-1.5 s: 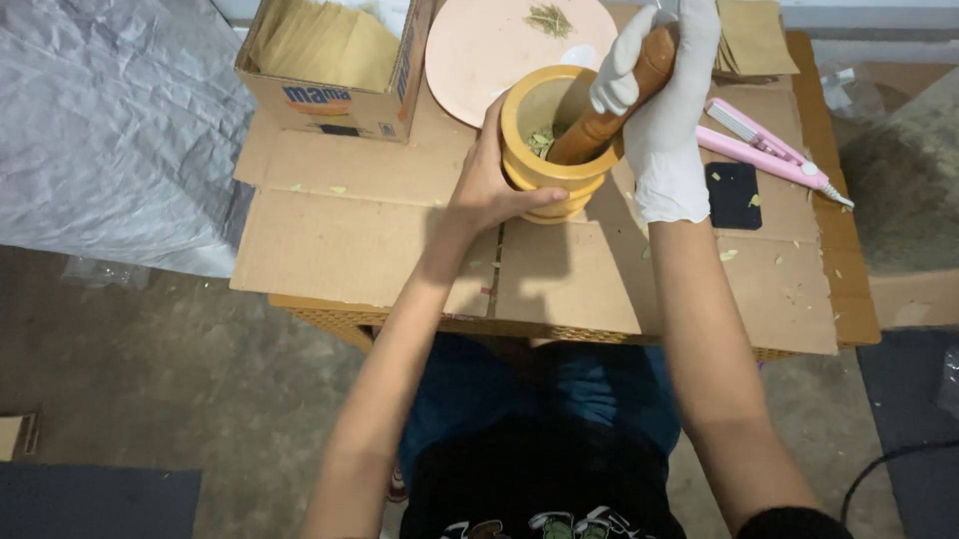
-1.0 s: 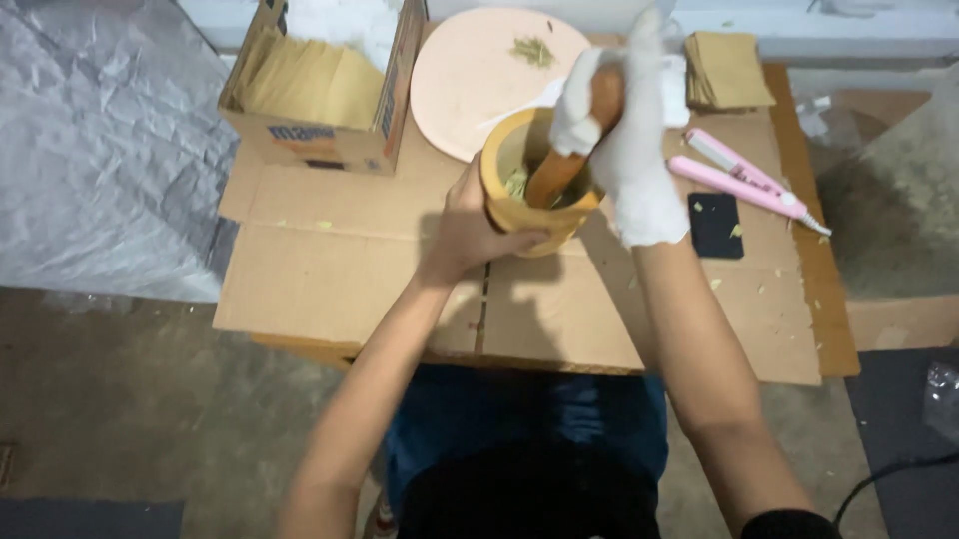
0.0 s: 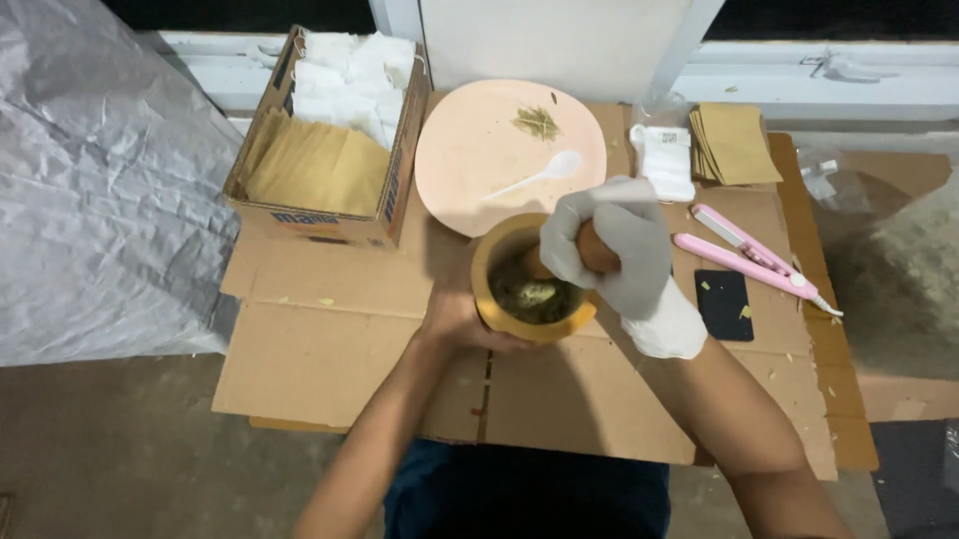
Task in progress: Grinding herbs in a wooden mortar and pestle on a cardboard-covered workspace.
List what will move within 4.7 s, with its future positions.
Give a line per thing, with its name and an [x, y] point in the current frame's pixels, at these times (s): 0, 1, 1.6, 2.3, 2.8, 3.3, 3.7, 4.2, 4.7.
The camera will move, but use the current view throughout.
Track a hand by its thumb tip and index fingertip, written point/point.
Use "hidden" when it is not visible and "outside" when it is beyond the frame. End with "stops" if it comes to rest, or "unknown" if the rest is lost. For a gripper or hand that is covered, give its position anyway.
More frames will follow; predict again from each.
brown wooden pestle: [569, 255] [545, 277] [535, 288] [556, 268] [546, 275] [558, 266] stops
left hand: [530, 329]/[509, 223] [464, 290]/[500, 242] [458, 295]/[502, 225] [476, 310]/[511, 229] [476, 302]/[492, 255] [473, 254]/[510, 229] [453, 270]/[494, 224] [461, 264]/[504, 236] [459, 270]/[512, 231]
right hand: [607, 208]/[566, 267] [552, 246]/[523, 294] [563, 248]/[526, 320] [560, 231]/[532, 275] [547, 237]/[515, 266] [588, 231]/[548, 269] [582, 247]/[544, 298] [561, 233]/[529, 262] [565, 221]/[521, 266]

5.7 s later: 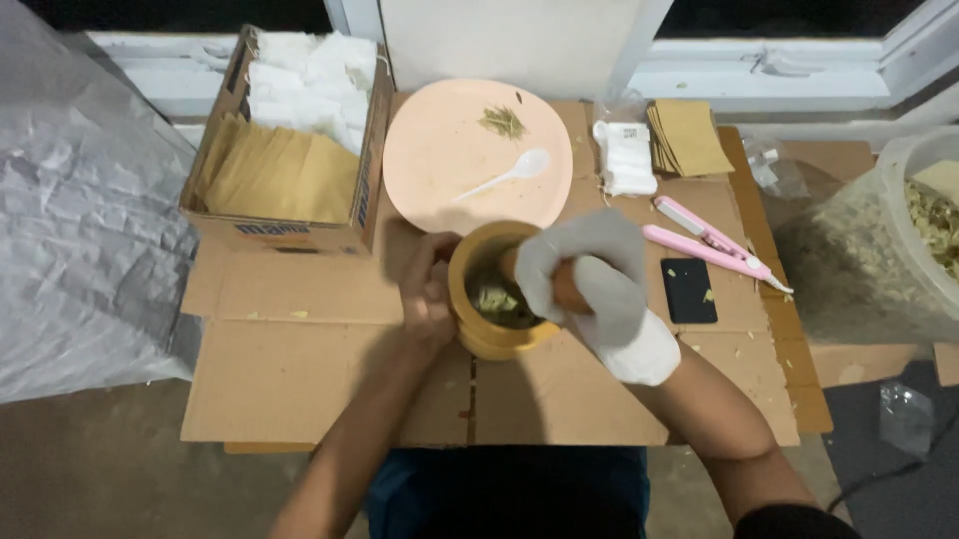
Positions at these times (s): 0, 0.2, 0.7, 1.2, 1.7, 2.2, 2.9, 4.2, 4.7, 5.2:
yellow wooden mortar: [503, 292] [499, 300] [508, 298] [504, 302] [515, 311] stops
brown wooden pestle: [545, 277] [510, 285] [530, 256] [513, 264] [511, 280] [518, 251] [519, 269] [543, 258] [526, 244] [528, 262]
left hand: [423, 291]/[464, 244] [425, 290]/[464, 247] [497, 364]/[459, 227] [494, 356]/[472, 234] [526, 305]/[514, 255] [548, 255]/[507, 253] [562, 259]/[550, 209] [574, 272]/[566, 242] [574, 239]/[539, 246] [587, 251]/[541, 262]
right hand: [571, 251]/[524, 305] [499, 253]/[488, 300] [543, 183]/[527, 215] [488, 222]/[476, 223] [451, 251]/[420, 189] unknown

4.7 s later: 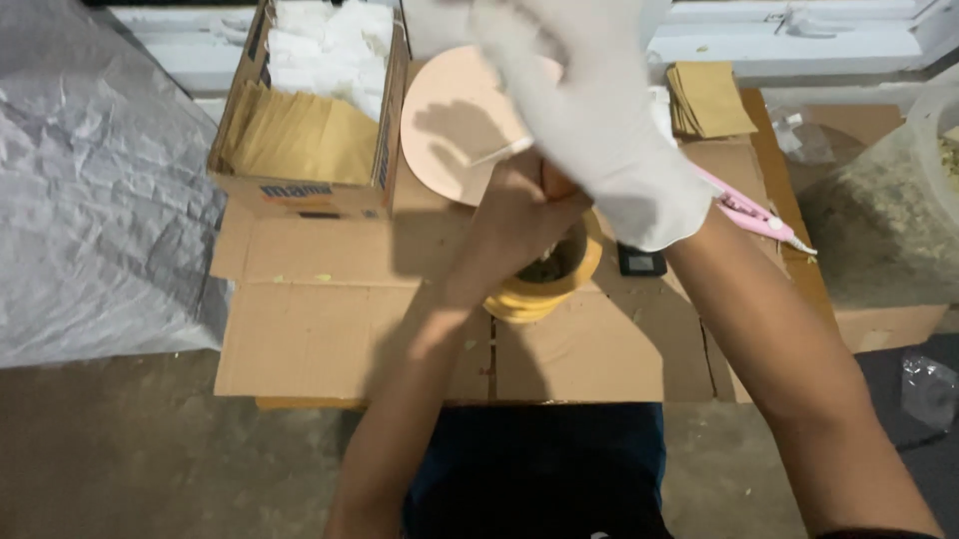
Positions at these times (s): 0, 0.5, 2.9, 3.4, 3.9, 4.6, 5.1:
brown wooden pestle: [550, 202] [554, 215] [572, 202] [558, 209] [551, 222] [558, 267] [563, 252]
left hand: [598, 195]/[563, 204] [612, 202]/[566, 216] [610, 208]/[579, 188] [584, 199]/[578, 172] [594, 210]/[577, 205] [590, 294]/[587, 262] [570, 313]/[493, 173]
right hand: [487, 24]/[503, 52] [532, 177]/[512, 65] [681, 35]/outside [488, 99]/[470, 24] [500, 115]/[474, 59] [580, 258]/[549, 277] [588, 248]/[575, 299]

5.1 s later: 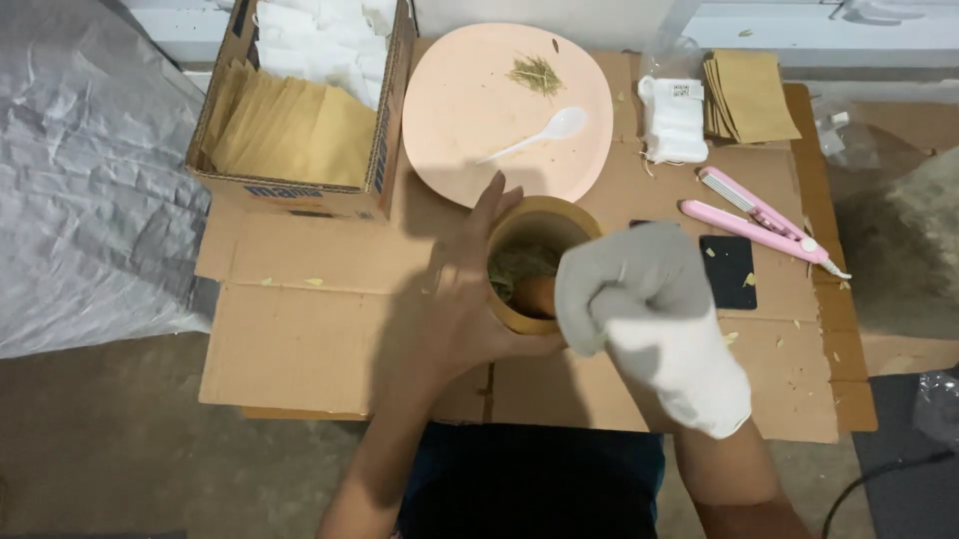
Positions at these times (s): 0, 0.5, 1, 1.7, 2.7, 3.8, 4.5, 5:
yellow wooden mortar: [542, 266] [540, 266] [536, 265] [544, 264] [538, 294] [535, 273] stops
brown wooden pestle: [566, 298] [554, 280] [569, 261] [540, 211] [580, 284] [567, 253] [541, 246] [567, 252]
left hand: [572, 341]/[495, 182] [567, 338]/[493, 180] [574, 338]/[483, 183] [569, 337]/[485, 178] [563, 343]/[506, 223] [541, 330]/[505, 213] [523, 332]/[503, 226] [539, 338]/[524, 225]
right hand: [596, 302]/[577, 350] [573, 275]/[567, 319] [575, 211]/[574, 233] [526, 118]/[530, 138] [602, 224]/[560, 207] [613, 145]/[570, 209] [564, 154]/[526, 224] [575, 191]/[551, 256]

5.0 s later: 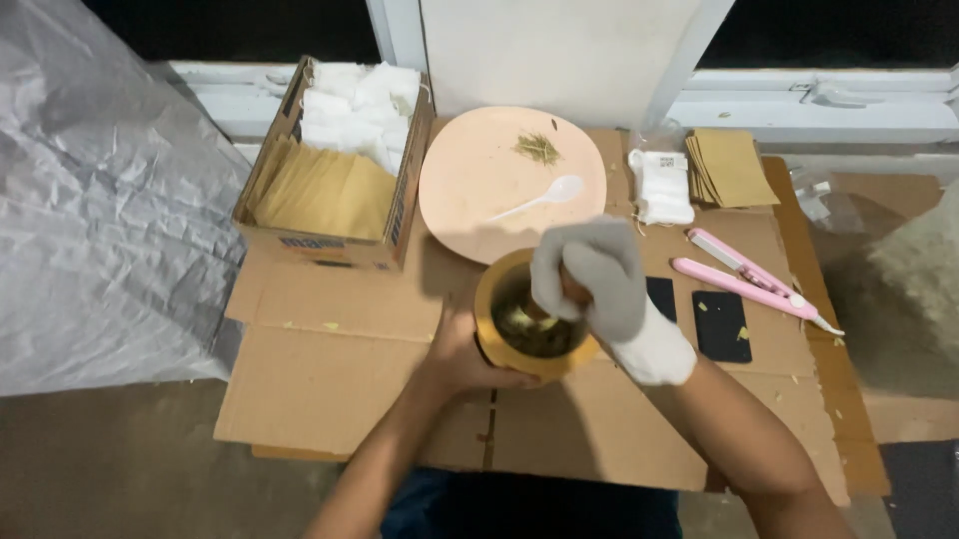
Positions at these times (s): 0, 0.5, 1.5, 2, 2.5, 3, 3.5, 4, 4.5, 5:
brown wooden pestle: [559, 295] [562, 291] [591, 312] [564, 305] [584, 319] [564, 303] [565, 310] [551, 311] [573, 321] [564, 314]
left hand: [539, 381]/[525, 276] [520, 375]/[505, 277] [526, 370]/[494, 253] [535, 386]/[504, 248] [527, 378]/[510, 256] [530, 388]/[515, 283] [523, 389]/[506, 279] [523, 386]/[510, 275] [522, 381]/[505, 280] [530, 383]/[508, 283]
right hand: [563, 242]/[546, 300] [561, 248]/[545, 306] [572, 276]/[566, 337] [554, 269]/[547, 323] [572, 286]/[562, 340] [550, 264]/[537, 318] [561, 262]/[546, 318] [547, 265]/[536, 325] [561, 293]/[545, 347] [551, 287]/[534, 335]

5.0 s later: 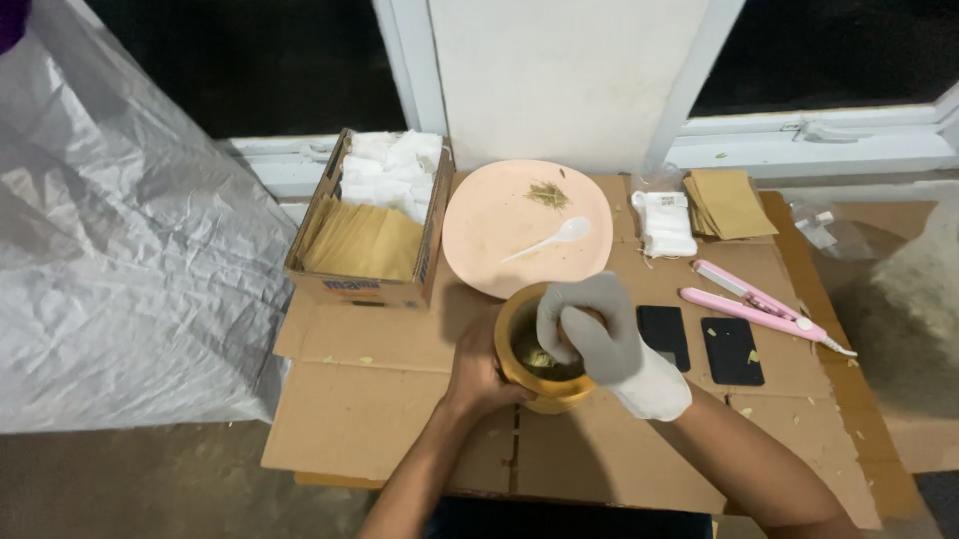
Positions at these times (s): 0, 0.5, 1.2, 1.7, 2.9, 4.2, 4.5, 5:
yellow wooden mortar: [548, 349] [548, 350] [551, 350] [552, 354] [555, 365] stops
brown wooden pestle: [569, 329] [562, 334] [557, 329] [564, 328] [560, 344] [574, 351] [579, 361] [570, 362]
left hand: [547, 401]/[524, 311] [549, 400]/[524, 296] [560, 400]/[544, 306] [562, 411]/[542, 310] [568, 413]/[545, 336] [556, 424]/[543, 331] [554, 431]/[540, 329] [546, 431]/[526, 321]
right hand: [556, 306]/[545, 351] [555, 303]/[544, 350] [560, 280]/[547, 334] [578, 259]/[562, 318] [539, 304]/[548, 363] [558, 313]/[566, 367] [550, 334]/[561, 384] [549, 334]/[565, 387]

